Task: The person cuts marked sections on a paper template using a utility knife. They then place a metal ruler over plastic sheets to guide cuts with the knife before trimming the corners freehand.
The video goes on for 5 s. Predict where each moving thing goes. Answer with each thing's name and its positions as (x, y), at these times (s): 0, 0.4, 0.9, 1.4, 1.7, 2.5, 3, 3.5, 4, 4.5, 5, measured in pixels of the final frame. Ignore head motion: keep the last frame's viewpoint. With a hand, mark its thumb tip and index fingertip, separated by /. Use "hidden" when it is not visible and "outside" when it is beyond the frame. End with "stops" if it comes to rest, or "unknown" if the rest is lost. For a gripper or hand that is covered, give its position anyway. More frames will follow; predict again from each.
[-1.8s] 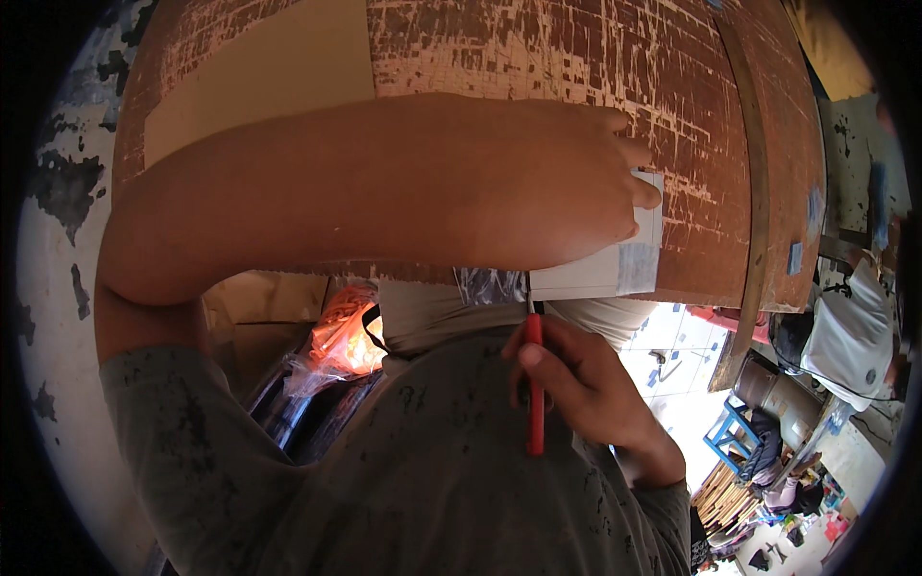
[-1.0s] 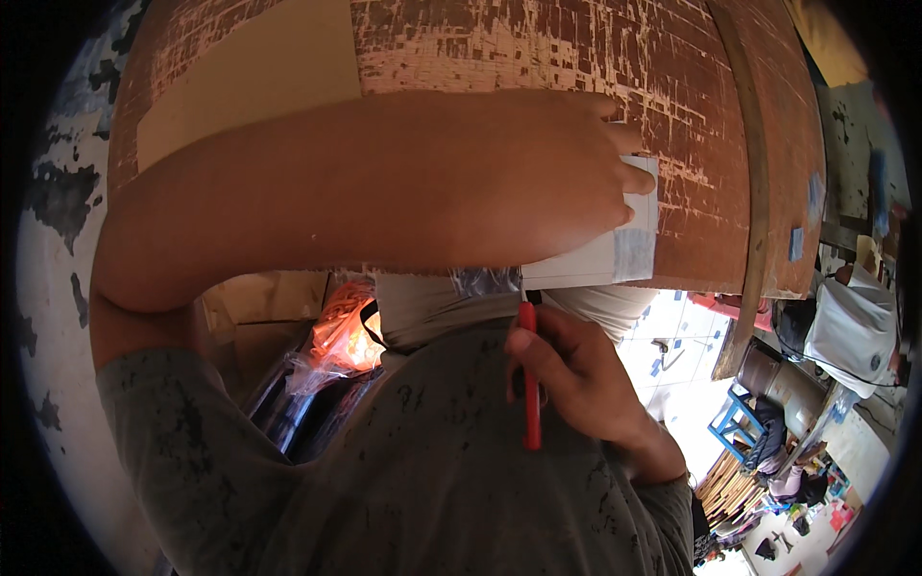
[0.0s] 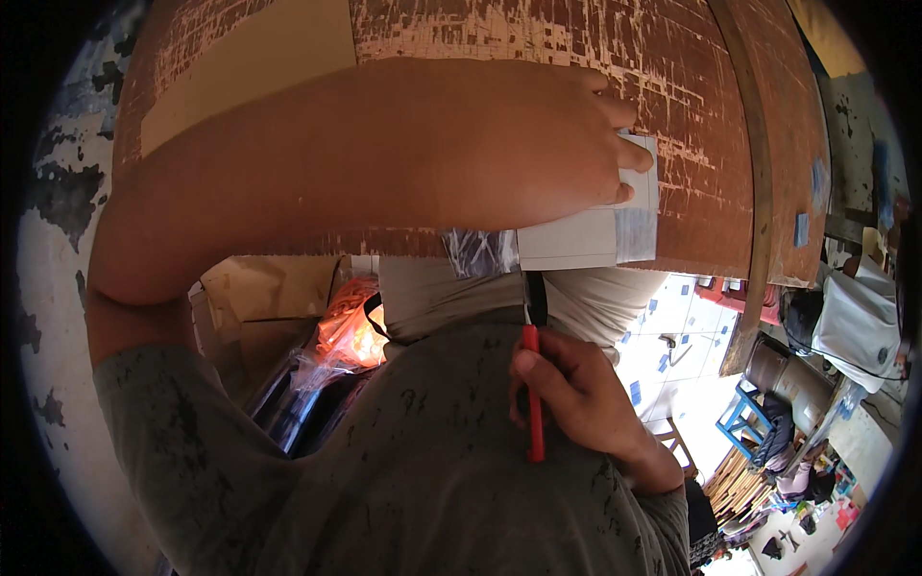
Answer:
red utility knife: (532, 380) (577, 381) (572, 246) (580, 252) (567, 244) (532, 233) (552, 227) (580, 223) (588, 222) (628, 224) (644, 284)
white paper template: (576, 236) (576, 236) (544, 212) (540, 190) (539, 191) (539, 191) (539, 191) (539, 191) (539, 191) (556, 180) (490, 71)
right hand: (516, 354)/(516, 376) (569, 393)/(545, 360) (575, 272)/(571, 219) (585, 273)/(565, 206) (571, 257)/(575, 219) (565, 243)/(559, 207) (587, 242)/(584, 209) (615, 242)/(605, 206) (624, 240)/(624, 216) (640, 242)/(643, 214) (632, 279)/(635, 233)

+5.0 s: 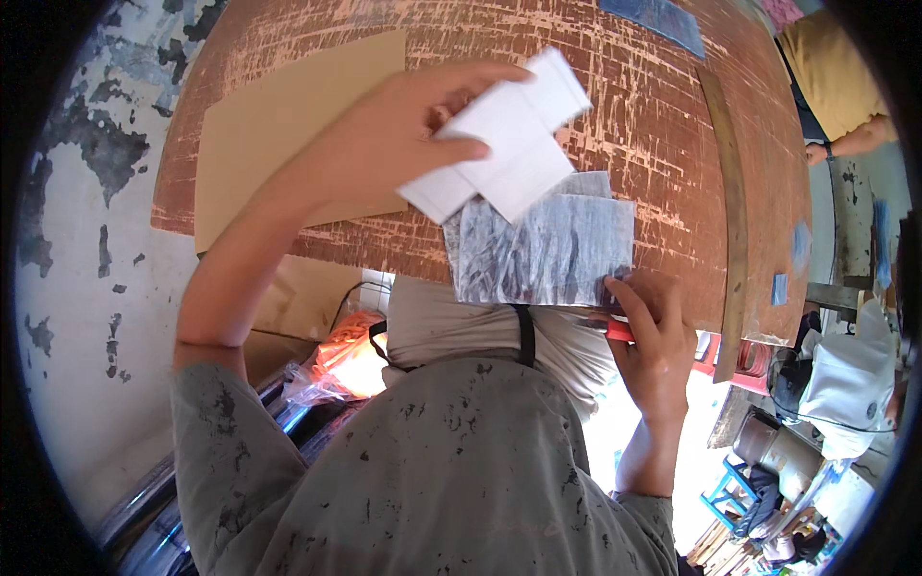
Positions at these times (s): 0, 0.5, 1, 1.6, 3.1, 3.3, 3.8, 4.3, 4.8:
red utility knife: (618, 330) (617, 340) (622, 324) (744, 368) (652, 438) (648, 438) (650, 442) (650, 445) (660, 437)
white paper template: (504, 141) (320, 110) (314, 122) stops
translucent plastic sheet: (545, 251) (545, 251) (518, 166) (463, 115) stops
translucent plastic sheet: (583, 186) (583, 186) (583, 186) (545, 229) (587, 218) stops
brownish metal ruler: (733, 219) (733, 219) (733, 219) (735, 225) (584, 289) (583, 283) (583, 276) (582, 272) (587, 270)
left hand: (483, 165)/(527, 95) (333, 126)/(327, 58) (477, 242)/(495, 126) (512, 295)/(534, 222) (569, 292)/(571, 199) (572, 293)/(569, 199) (574, 299)/(563, 202) (575, 312)/(564, 200) (574, 314)/(565, 199)
right hand: (609, 326)/(612, 284) (598, 320)/(607, 295) (602, 306)/(615, 276) (727, 353)/(743, 360) (613, 445)/(627, 407) (611, 447)/(624, 410) (612, 454)/(626, 415) (611, 458)/(625, 416) (626, 452)/(642, 407)

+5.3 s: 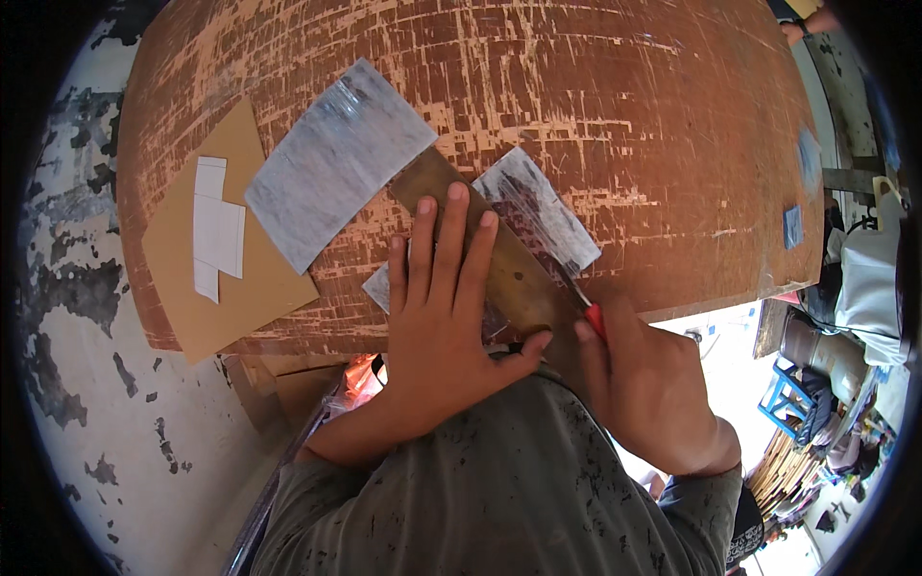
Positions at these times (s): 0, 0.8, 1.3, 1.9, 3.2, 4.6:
red utility knife: (595, 318) (570, 301) (590, 334) (600, 331) (593, 334) (561, 300)
right hand: (586, 339)/(600, 324) (566, 323)/(587, 314) (583, 354)/(610, 353) (589, 346)/(613, 344) (588, 358)/(615, 355) (567, 331)/(588, 320)

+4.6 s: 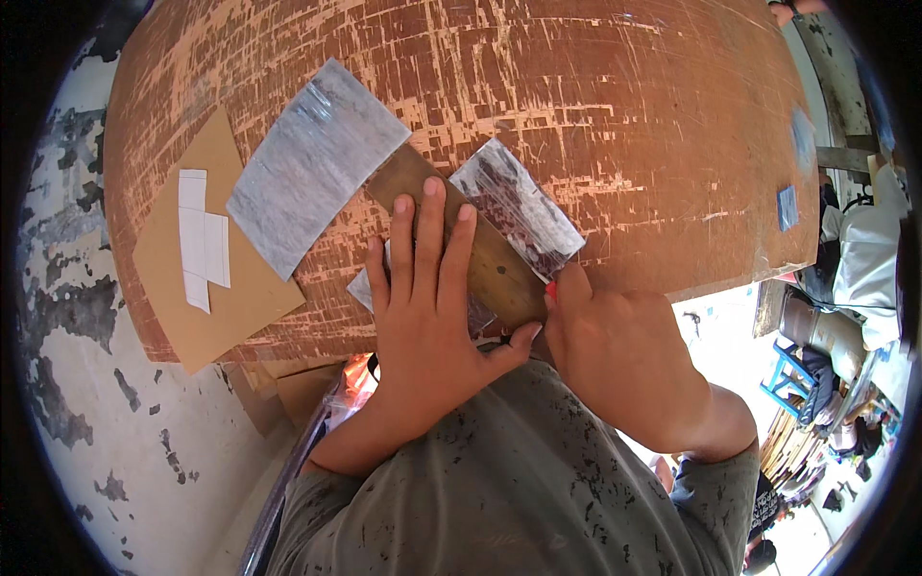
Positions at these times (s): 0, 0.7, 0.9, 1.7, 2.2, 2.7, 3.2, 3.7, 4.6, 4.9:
red utility knife: (552, 291) (592, 318) (636, 344) (675, 355) (665, 355) (669, 359) (669, 360) (674, 355) (581, 300) (574, 292)
translucent plastic sheet: (497, 222) (497, 222) (497, 222) (505, 230) (545, 181) stops
brownish metal ruler: (511, 289) (511, 289) (511, 289) (583, 249) (536, 311) (535, 303) (533, 304) (534, 302) stops
right hand: (559, 322)/(580, 310) (591, 343)/(618, 340) (596, 362)/(634, 347) (641, 350)/(661, 351) (631, 375)/(648, 368) (631, 378)/(651, 371) (632, 381)/(650, 374) (635, 376)/(654, 369) (574, 318)/(599, 312) (571, 310)/(589, 299)

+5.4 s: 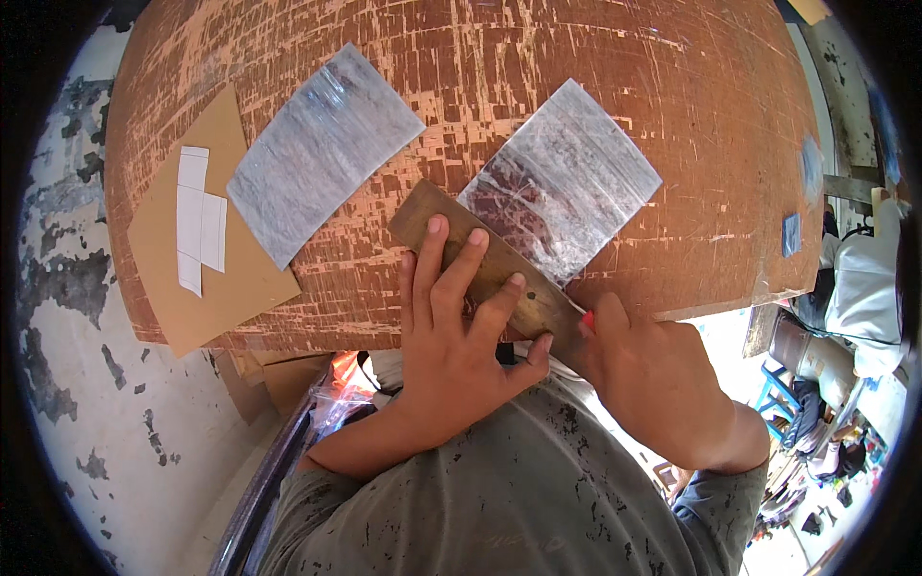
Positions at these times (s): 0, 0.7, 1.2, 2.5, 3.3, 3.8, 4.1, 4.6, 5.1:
red utility knife: (588, 321) (596, 303) (571, 304) (569, 307) (652, 353) (682, 381) (692, 379) (676, 377) (631, 394)
translucent plastic sheet: (555, 187) (555, 187) (555, 187) (555, 187) (555, 187) (555, 187) (525, 204) (494, 195) (511, 196)
brownish metal ruler: (540, 304) (540, 304) (540, 304) (540, 304) (540, 304) (624, 282) (661, 280) (622, 278) (546, 310)
left hand: (534, 334)/(517, 280) (539, 332)/(516, 276) (533, 334)/(517, 279) (532, 334)/(513, 279) (531, 334)/(513, 283) (452, 250)/(485, 180) (490, 295)/(503, 214) (531, 278)/(479, 206) (522, 295)/(496, 181)
right hand: (589, 339)/(611, 331) (592, 330)/(616, 319) (570, 324)/(594, 316) (571, 326)/(594, 322) (617, 370)/(648, 354) (642, 378)/(665, 375) (661, 368)/(683, 369) (639, 372)/(660, 369) (592, 399)/(612, 398)

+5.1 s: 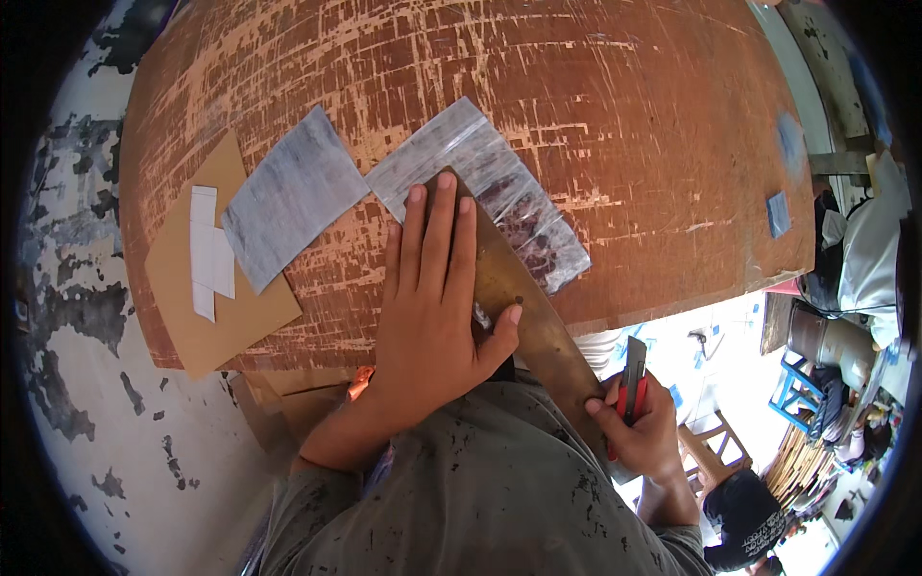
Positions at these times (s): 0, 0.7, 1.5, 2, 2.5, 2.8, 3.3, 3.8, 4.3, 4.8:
red utility knife: (630, 396) (631, 395) (652, 357) (562, 305) (584, 339) (593, 338) (562, 302) (595, 340) (566, 300) (576, 325)
left hand: (504, 305)/(465, 200) (526, 333)/(463, 199) (529, 333)/(465, 199) (530, 330)/(463, 198) stops
right hand: (590, 405)/(610, 401) (590, 407)/(611, 401) (638, 359)/(635, 344) (554, 320)/(578, 320) (573, 354)/(599, 355) (577, 352)/(604, 354) (550, 319)/(579, 318) (584, 354)/(612, 358) (557, 314)/(580, 313) (563, 336)/(589, 335)

